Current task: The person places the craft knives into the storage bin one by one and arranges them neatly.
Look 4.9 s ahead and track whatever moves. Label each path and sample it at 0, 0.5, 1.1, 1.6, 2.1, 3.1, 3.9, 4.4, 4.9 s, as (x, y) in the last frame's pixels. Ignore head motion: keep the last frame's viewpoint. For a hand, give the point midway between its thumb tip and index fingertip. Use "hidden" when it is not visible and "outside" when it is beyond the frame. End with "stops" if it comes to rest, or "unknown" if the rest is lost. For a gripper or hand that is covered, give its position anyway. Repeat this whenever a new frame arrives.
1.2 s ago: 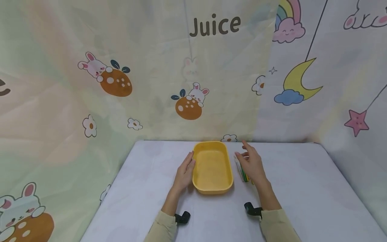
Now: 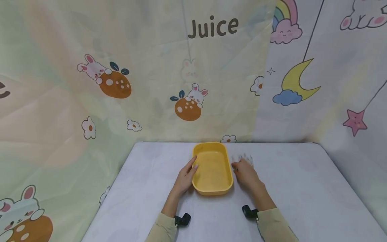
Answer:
silver craft knife: (236, 168) (237, 167) (238, 161) (230, 156) (218, 155) (206, 158) (203, 166) (203, 172) (202, 176)
right hand: (234, 169) (235, 166) (238, 154) (230, 151) (217, 153) (205, 157) (202, 165) (201, 172) (200, 176)

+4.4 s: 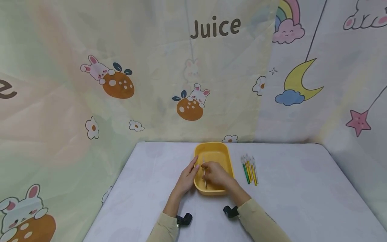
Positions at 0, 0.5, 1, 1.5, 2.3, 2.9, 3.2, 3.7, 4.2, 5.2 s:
right hand: (202, 173) (202, 176) (202, 177) (203, 175) (209, 160) (222, 150) (228, 149) (233, 151) (240, 153) (242, 162)

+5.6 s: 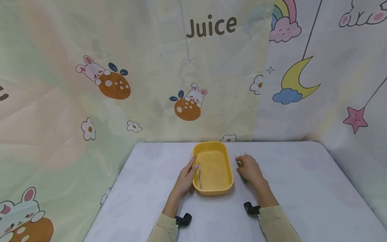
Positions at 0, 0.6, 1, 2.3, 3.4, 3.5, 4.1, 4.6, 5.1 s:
green craft knife: (241, 169) (239, 170) (239, 169) (236, 156) (222, 156) (220, 157) (215, 159) (210, 161) (207, 165)
right hand: (239, 166) (236, 169) (237, 168) (236, 153) (221, 154) (219, 155) (213, 156) (209, 160) (206, 164)

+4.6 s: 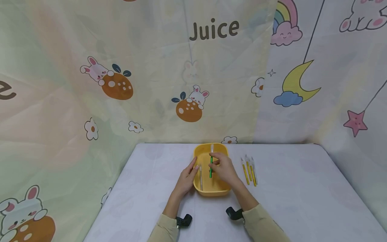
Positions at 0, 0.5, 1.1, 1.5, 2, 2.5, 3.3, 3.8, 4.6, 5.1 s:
green craft knife: (211, 162) (208, 166) (207, 170) (207, 172) (206, 176) stops
right hand: (211, 161) (207, 165) (205, 168) (205, 170) (204, 173) (203, 176) (204, 177) (205, 169) (215, 158) (232, 150)

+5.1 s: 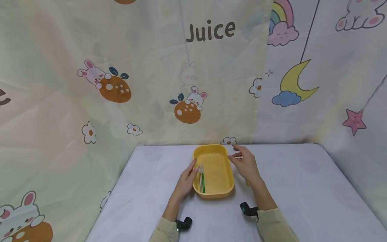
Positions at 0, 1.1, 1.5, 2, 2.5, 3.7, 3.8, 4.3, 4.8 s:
gold craft knife: (245, 172) (245, 172) (245, 172) (245, 172) (245, 172) (236, 171) (237, 168) (239, 158) (237, 156)
right hand: (231, 151) (238, 161) (241, 164) (242, 165) (242, 166) (235, 167) (235, 165) (239, 156) (237, 152)

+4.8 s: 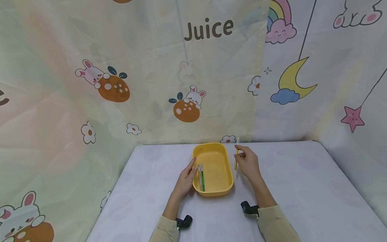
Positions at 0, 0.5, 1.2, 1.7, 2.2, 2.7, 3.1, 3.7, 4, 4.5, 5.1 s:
gold craft knife: (236, 154) (232, 154) (221, 156) (215, 159) (211, 161) (207, 163) (207, 166) (206, 170) (206, 173) (206, 177) (206, 178)
right hand: (237, 151) (232, 151) (221, 154) (214, 158) (210, 160) (206, 162) (205, 165) (204, 170) (204, 173) (203, 176) (203, 178)

